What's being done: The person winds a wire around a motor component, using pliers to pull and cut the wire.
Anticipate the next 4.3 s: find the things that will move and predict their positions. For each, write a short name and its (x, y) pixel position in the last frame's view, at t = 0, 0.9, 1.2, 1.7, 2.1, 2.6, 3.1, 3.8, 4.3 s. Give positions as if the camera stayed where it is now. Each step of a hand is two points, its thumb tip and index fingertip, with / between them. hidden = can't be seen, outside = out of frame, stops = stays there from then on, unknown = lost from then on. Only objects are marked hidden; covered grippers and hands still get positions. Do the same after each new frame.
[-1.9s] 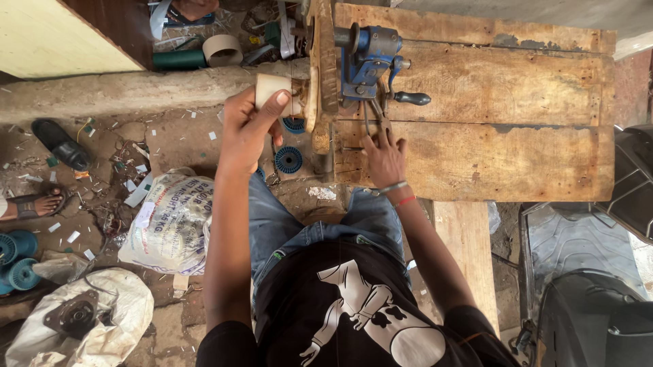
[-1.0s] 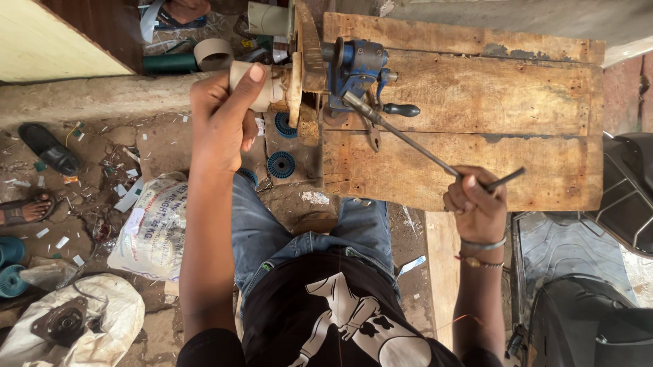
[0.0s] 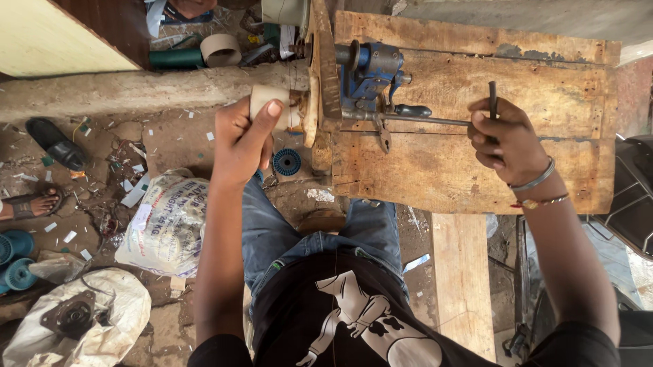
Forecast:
T-handle socket wrench: (423, 119) (453, 90) (457, 64) (443, 79) (439, 73) (433, 89) (429, 99) (454, 134) (482, 146)
metal pliers: (383, 128) (383, 128) (383, 128) (383, 128) (388, 129) (387, 157) (339, 194) (287, 173) (297, 180)
wooden winding arm with two plastic spools: (316, 80) (314, 61) (321, 29) (320, 40) (327, 30) (321, 64) (324, 78) (325, 88) (325, 88)
left hand: (274, 103)/(281, 117) (268, 34)/(267, 77) outside/(273, 35) (352, 147)/(359, 134) (374, 130)/(387, 114) (384, 161)/(390, 154) (333, 183)/(340, 188) (290, 178)/(255, 129) (291, 184)/(285, 148)
right hand: (476, 114)/(476, 112) (544, 67)/(523, 94) (563, 51)/(541, 82) (560, 71)/(518, 86) (541, 67)/(511, 69) (520, 82)/(499, 78) (523, 98)/(497, 93) (559, 156)/(542, 140) (500, 176)/(502, 180)

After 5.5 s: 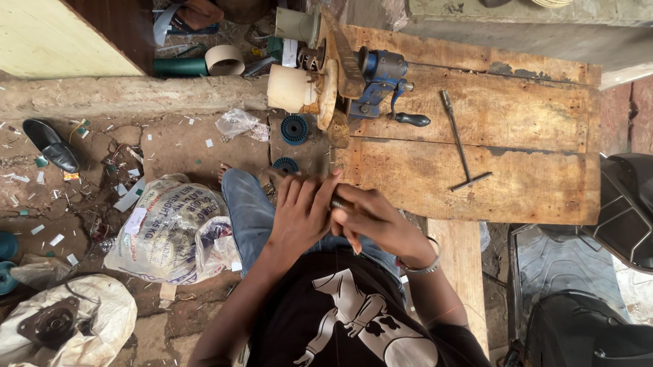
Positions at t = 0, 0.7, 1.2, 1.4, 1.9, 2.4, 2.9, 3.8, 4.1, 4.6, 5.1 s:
metal pliers: (329, 202) (293, 179) (301, 198) (308, 196) (209, 134) (209, 84) (245, 81) stops
left hand: (340, 205)/(334, 171) (283, 184)/(288, 185) (301, 188)/(314, 208) (313, 193)/(326, 206) (145, 125)/(184, 117) (140, 68)/(164, 47) (190, 70)/(216, 52) (189, 76)/(213, 58) (190, 77)/(213, 60) (187, 73)/(206, 61) (187, 66)/(206, 52)
right hand: (338, 212)/(326, 205) (309, 185)/(313, 156) (317, 184)/(321, 176) (325, 180)/(329, 173) (343, 120)/(367, 64) (340, 101)/(352, 67) (341, 100)/(351, 66) (338, 102)/(350, 70) (336, 104)/(348, 72) (339, 105)/(348, 75) (342, 104)/(351, 74)

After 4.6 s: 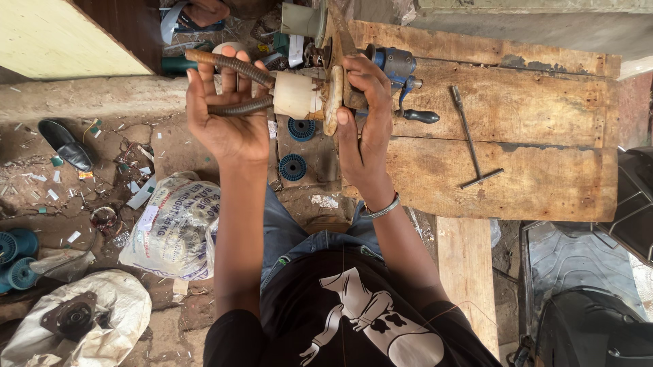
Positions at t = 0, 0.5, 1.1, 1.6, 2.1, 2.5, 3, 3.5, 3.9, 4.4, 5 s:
T-handle socket wrench: (468, 137) (468, 137) (468, 137) (474, 136) (477, 170) (503, 131) (467, 123) (455, 94) (457, 81) (479, 78) (477, 99)
left hand: (187, 76)/(206, 64) (186, 70)/(205, 55) (190, 63)/(207, 48) (194, 69)/(209, 53) (194, 66)/(207, 52) (196, 66)/(210, 53) (199, 68)/(211, 55) (198, 71)/(210, 58) (190, 60)/(210, 46) (184, 62)/(203, 46) (187, 53)/(208, 66)
right hand: (340, 108)/(350, 78) (343, 107)/(353, 76) (472, 156)/(492, 150) (459, 195)/(473, 178) (475, 213)/(470, 203) (507, 196)/(496, 192) (504, 169)/(496, 174) (489, 112)/(477, 113) (486, 103)/(495, 119) (515, 81)/(509, 111) (531, 91)/(508, 122)

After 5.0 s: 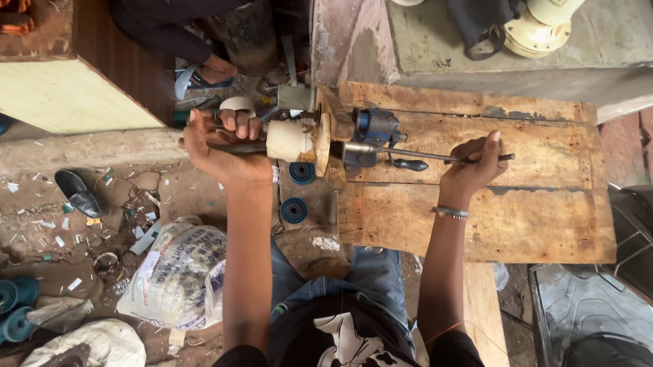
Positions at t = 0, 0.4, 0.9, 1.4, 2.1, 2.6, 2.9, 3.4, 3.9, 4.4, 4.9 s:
T-handle socket wrench: (418, 154) (413, 168) (412, 168) (410, 170) (413, 171) (412, 172) (414, 167) (410, 174) (408, 180) (413, 169) (420, 163)
metal pliers: (237, 139) (238, 143) (242, 142) (243, 146) (239, 157) (240, 153) (241, 153) (243, 164) (247, 172) (245, 155) (251, 143)
left hand: (194, 116)/(211, 125) (182, 128)/(209, 121) (193, 146)/(203, 115) (200, 143)/(205, 119) (184, 150)/(213, 137) (192, 148)/(212, 136) (205, 148)/(213, 128) (221, 157)/(209, 152) (216, 168)/(225, 151) (213, 150)/(219, 128) (214, 134)/(225, 119)
right hand: (499, 135)/(483, 163) (495, 154)/(470, 175) (491, 161)/(465, 181) (487, 162)/(463, 184) (483, 158)/(456, 165) (479, 161)/(450, 166) (490, 158)/(456, 162) (486, 165)/(455, 168) (493, 172)/(457, 177) (499, 168)/(460, 173) (506, 159)/(466, 166)

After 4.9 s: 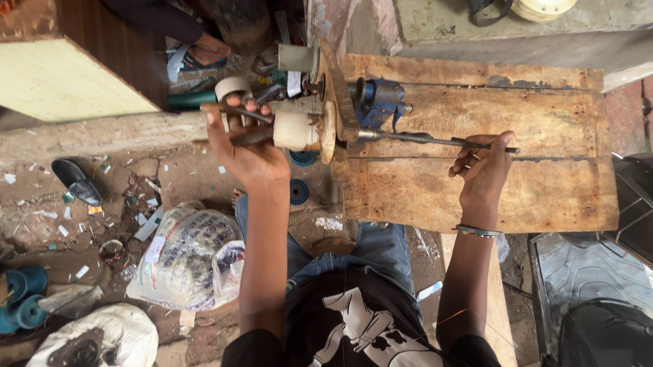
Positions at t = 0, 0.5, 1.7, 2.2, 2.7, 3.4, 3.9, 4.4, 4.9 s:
metal pliers: (247, 124) (245, 137) (246, 138) (241, 135) (233, 122) (231, 115) (232, 121) stops
left hand: (207, 115)/(218, 99) (213, 131)/(213, 110) (224, 131)/(214, 102) (225, 131)/(208, 108) (218, 113)/(200, 96) (217, 100)/(201, 89) (219, 106)/(202, 94) (220, 113)/(201, 101) (210, 111)/(199, 96)
right hand: (514, 133)/(472, 142) (516, 135)/(472, 143) (473, 113)/(471, 149) (455, 143)/(470, 154) (467, 132)/(516, 93) (499, 147)/(495, 133) (475, 156)/(493, 129) (483, 125)/(490, 129) (485, 148)/(470, 134)

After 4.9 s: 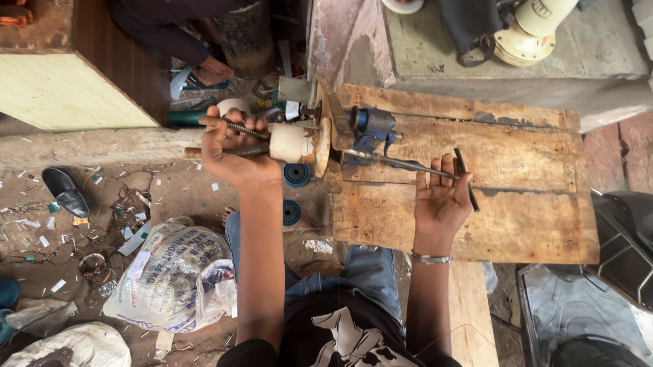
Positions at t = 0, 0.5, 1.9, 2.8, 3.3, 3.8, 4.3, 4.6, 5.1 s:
T-handle socket wrench: (410, 166) (462, 221) (453, 203) (452, 222) (422, 199) (373, 194) (352, 188) (362, 191) (344, 187)
metal pliers: (243, 140) (191, 191) (385, 203) stops
wooden winding arm with two plastic spools: (326, 129) (331, 125) (331, 125) (331, 107) (337, 101) (344, 107) (347, 108) (347, 110) (346, 114)
left hand: (221, 126)/(212, 112) (156, 175)/(153, 174) (260, 161)/(257, 140) (282, 164)/(285, 175) (295, 150)/(296, 167) (301, 132)/(295, 151) stops
right hand: (471, 174)/(457, 160) (504, 231)/(497, 221) (430, 221)/(426, 221) (433, 236)/(423, 234) (404, 239)/(399, 236) (384, 241)/(374, 248) (361, 226)/(358, 239) (366, 232)/(365, 241) (359, 222)/(362, 230)

